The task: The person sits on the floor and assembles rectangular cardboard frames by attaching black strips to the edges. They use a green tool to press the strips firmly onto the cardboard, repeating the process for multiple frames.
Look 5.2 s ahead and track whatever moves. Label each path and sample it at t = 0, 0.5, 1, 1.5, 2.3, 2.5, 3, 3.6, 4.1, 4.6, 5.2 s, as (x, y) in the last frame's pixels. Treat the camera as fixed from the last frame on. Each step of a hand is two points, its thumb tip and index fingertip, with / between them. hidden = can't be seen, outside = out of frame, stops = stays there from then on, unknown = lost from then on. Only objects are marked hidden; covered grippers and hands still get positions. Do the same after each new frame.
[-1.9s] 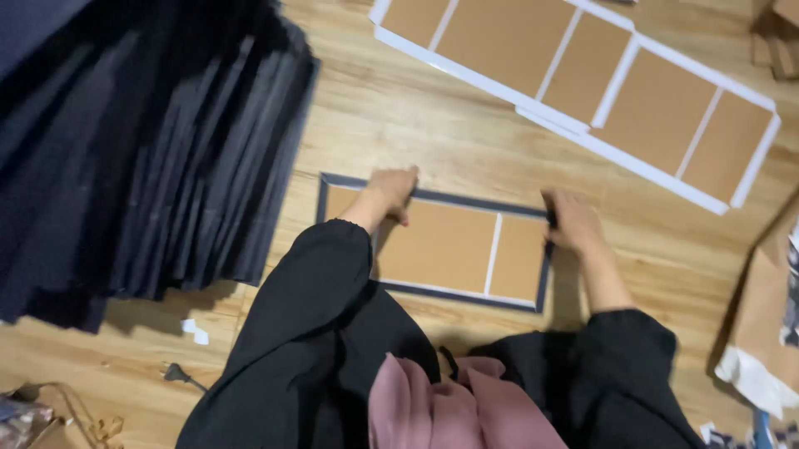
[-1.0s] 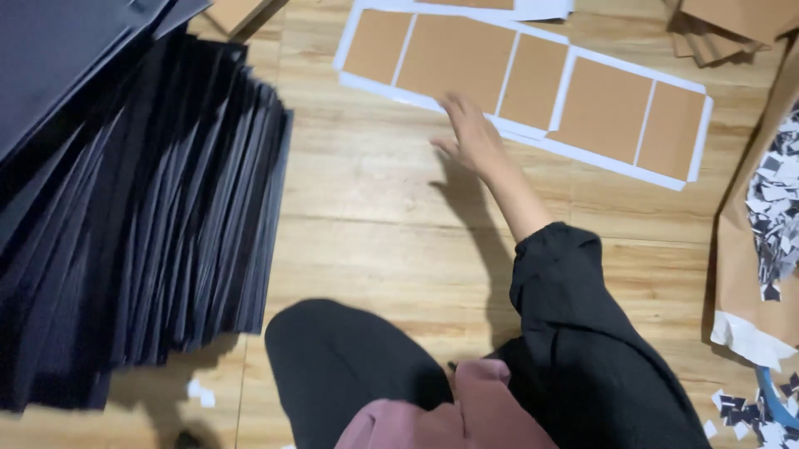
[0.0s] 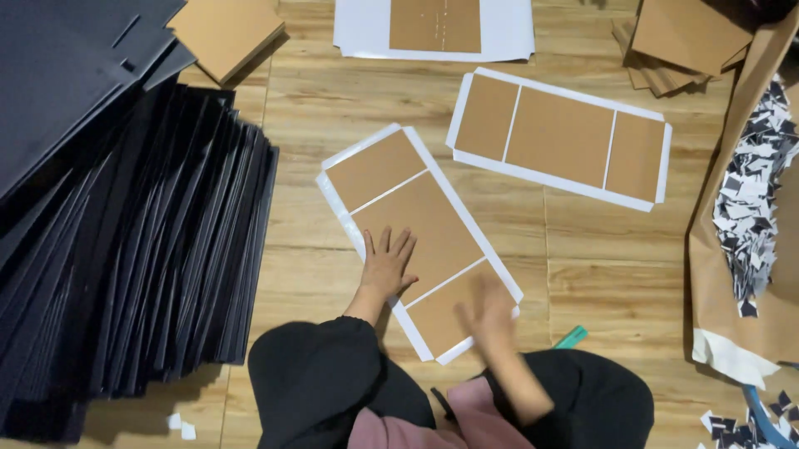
three-section cardboard panel with folding edges: (419, 242) (398, 245) (399, 239) (396, 245) (388, 241) (387, 239) (380, 232) (378, 238) (378, 240) stops
green pressing tool: (571, 339) (571, 339) (571, 339) (571, 339) (571, 328) (545, 301) (470, 291) (447, 279) (438, 277) (411, 215) (389, 174)
left hand: (417, 279)/(414, 238) (427, 219)/(448, 206) (428, 215)/(448, 208) (415, 239)/(435, 210) (436, 270)/(443, 235) (435, 268)/(441, 234) (429, 253)/(435, 233) (417, 249)/(433, 223) (397, 215)/(404, 186) (387, 204)/(396, 180) (384, 203)/(390, 185)
right hand: (461, 305)/(482, 277) (474, 292)/(498, 263) (471, 289)/(492, 260) (467, 298)/(470, 256) (554, 317)/(587, 316) (536, 306)/(555, 284) (469, 292)/(474, 290) (449, 282)/(450, 275) (437, 278)/(440, 273) (411, 220)/(412, 212) (390, 180)/(390, 168)

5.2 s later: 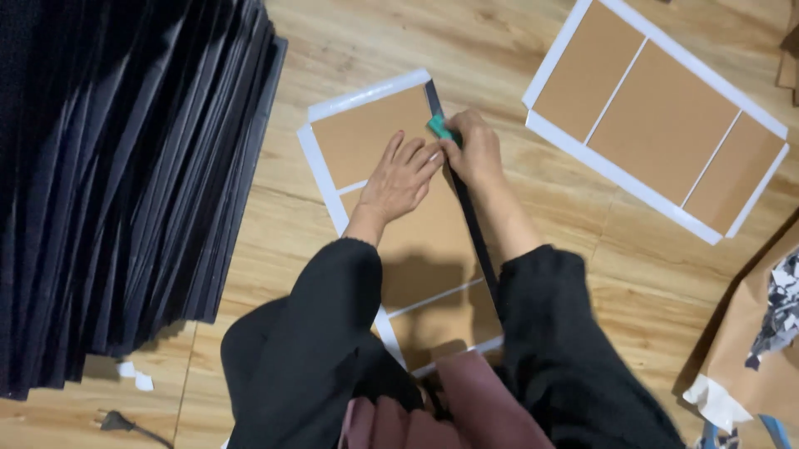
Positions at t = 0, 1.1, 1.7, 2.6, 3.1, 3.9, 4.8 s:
three-section cardboard panel with folding edges: (407, 227) (410, 221) (410, 224) (437, 236) (434, 255) (436, 241) (413, 234)
green pressing tool: (441, 130) (475, 91) (454, 161) (497, 338) (589, 358) (589, 358) (545, 276)
left hand: (430, 177)/(445, 154) (436, 165)/(446, 123) (445, 196)/(439, 108) (470, 327)/(520, 276) (474, 314)/(507, 283) (461, 269)/(465, 200) (457, 274)/(479, 231)
right hand: (442, 141)/(448, 126) (471, 100)/(484, 88) (455, 175)/(459, 162) (509, 348)/(510, 339) (591, 363)/(629, 343) (496, 307)/(515, 281) (553, 290)/(555, 273)

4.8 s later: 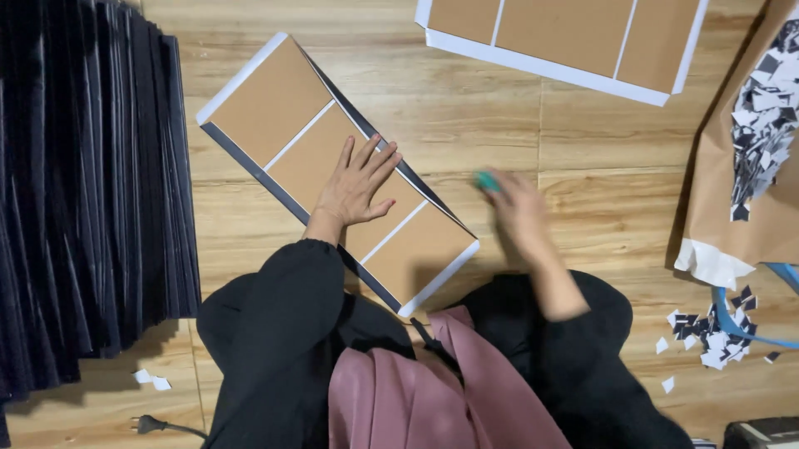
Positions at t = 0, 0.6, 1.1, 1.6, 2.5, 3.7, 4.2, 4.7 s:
three-section cardboard panel with folding edges: (337, 175) (327, 172) (328, 169) (330, 168) (323, 178) (318, 179) (331, 176) (343, 185)
green pressing tool: (487, 182) (439, 206) (442, 194) (462, 246) (357, 118) (305, 70) (393, 180) (540, 218)
left hand: (393, 201)/(401, 154) (377, 183)/(387, 155) (375, 183)/(389, 158) (375, 177)/(387, 152) (319, 126)/(326, 93) (306, 121)/(305, 90) (319, 112)/(305, 80) (402, 244)/(432, 198)
right hand: (487, 190)/(486, 173) (443, 215)/(447, 206) (439, 202)/(444, 190) (466, 252)/(466, 244) (356, 128)/(358, 117) (305, 79)/(302, 61) (388, 187)/(391, 173) (543, 231)/(549, 217)

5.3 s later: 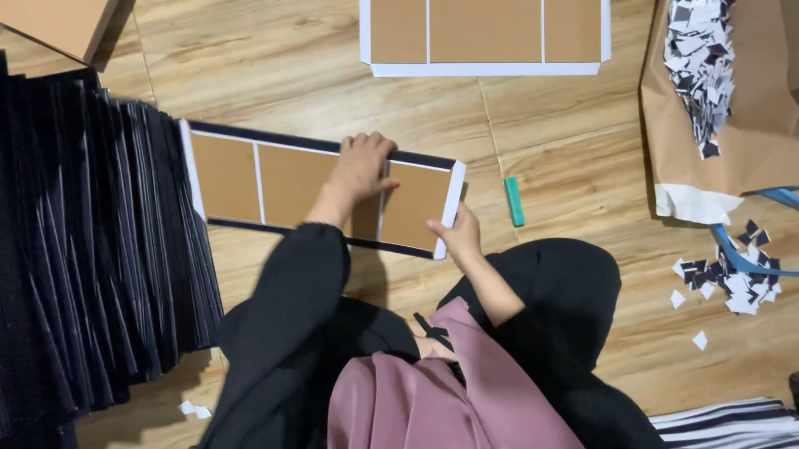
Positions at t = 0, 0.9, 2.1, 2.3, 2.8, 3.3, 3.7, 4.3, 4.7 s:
three-section cardboard panel with folding edges: (322, 190) (325, 195) (319, 194) (318, 194) (316, 193) (319, 191) (319, 193) (320, 205) (344, 206)
green pressing tool: (514, 202) (514, 202) (429, 235) (422, 255) (436, 165) (424, 255) (425, 180) (516, 209) (528, 213)
left hand: (397, 186)/(393, 149) (412, 197)/(426, 173) (418, 204)/(434, 185) (417, 204)/(435, 184) (410, 201)/(422, 168) (407, 194)/(416, 159) (407, 195)/(416, 161) (428, 225)/(439, 220) (425, 177)/(423, 185)
right hand: (425, 223)/(442, 211) (427, 221)/(439, 196) (434, 248)/(434, 232) (431, 270)/(427, 252) (435, 178)/(437, 163) (423, 263)/(421, 244) (429, 190)/(430, 177) (528, 221)/(525, 207) (529, 197)/(540, 184)

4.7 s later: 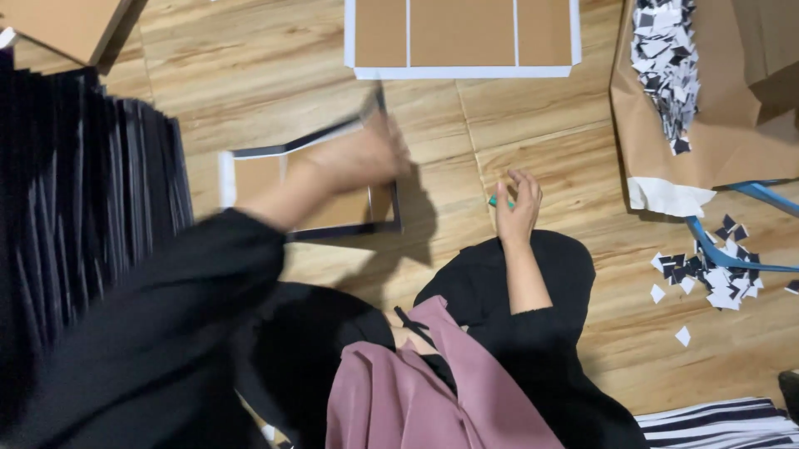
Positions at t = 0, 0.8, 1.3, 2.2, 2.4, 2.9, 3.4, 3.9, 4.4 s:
three-section cardboard panel with folding edges: (315, 185) (330, 213) (323, 210) (313, 213) stops
green pressing tool: (502, 203) (514, 210) (514, 210) (416, 147) (423, 176) (426, 238) (409, 160) stops
left hand: (392, 158)/(391, 166) (245, 212)/(203, 195) (403, 231)/(407, 170) (411, 205)/(417, 172) (411, 204)/(416, 175) (406, 198)/(415, 176) (402, 199)/(399, 153) (391, 193)/(394, 152) (392, 195)/(394, 153)
right hand: (500, 185)/(510, 172) (434, 216)/(441, 197) (421, 214)/(428, 182) (414, 156)/(416, 140) (425, 185)/(427, 176) (429, 245)/(429, 230) (411, 170)/(415, 158) stops

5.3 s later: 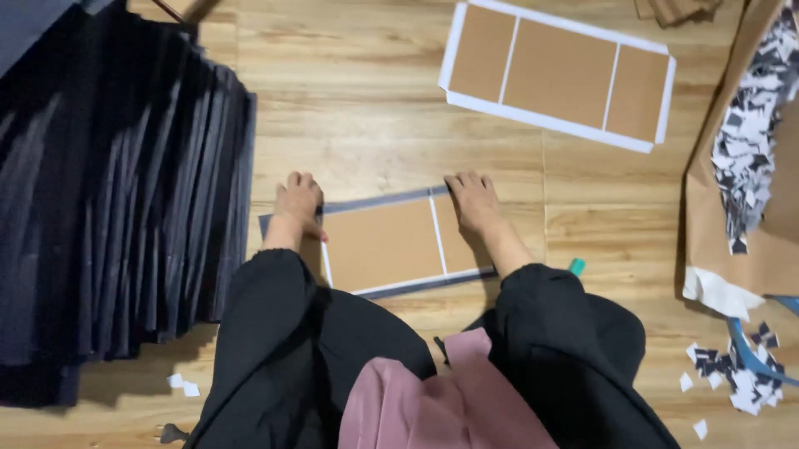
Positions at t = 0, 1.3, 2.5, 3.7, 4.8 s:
three-section cardboard panel with folding edges: (381, 243) (91, 21) (91, 21) hidden hidden
three-section cardboard panel with folding edges: (558, 76) (561, 66) (408, 194) (408, 184) (394, 178)
green pressing tool: (576, 267) (576, 267) (576, 267) (576, 267) (470, 193)
left hand: (326, 240)/(317, 194) (117, 288)/(65, 274) (398, 237)/(398, 210) (408, 169)/(426, 121) (442, 202)/(452, 182)
right hand: (458, 202)/(448, 181) (529, 102)/(547, 85) (479, 238)/(506, 209) (477, 247)/(477, 199) (468, 204)/(472, 192)

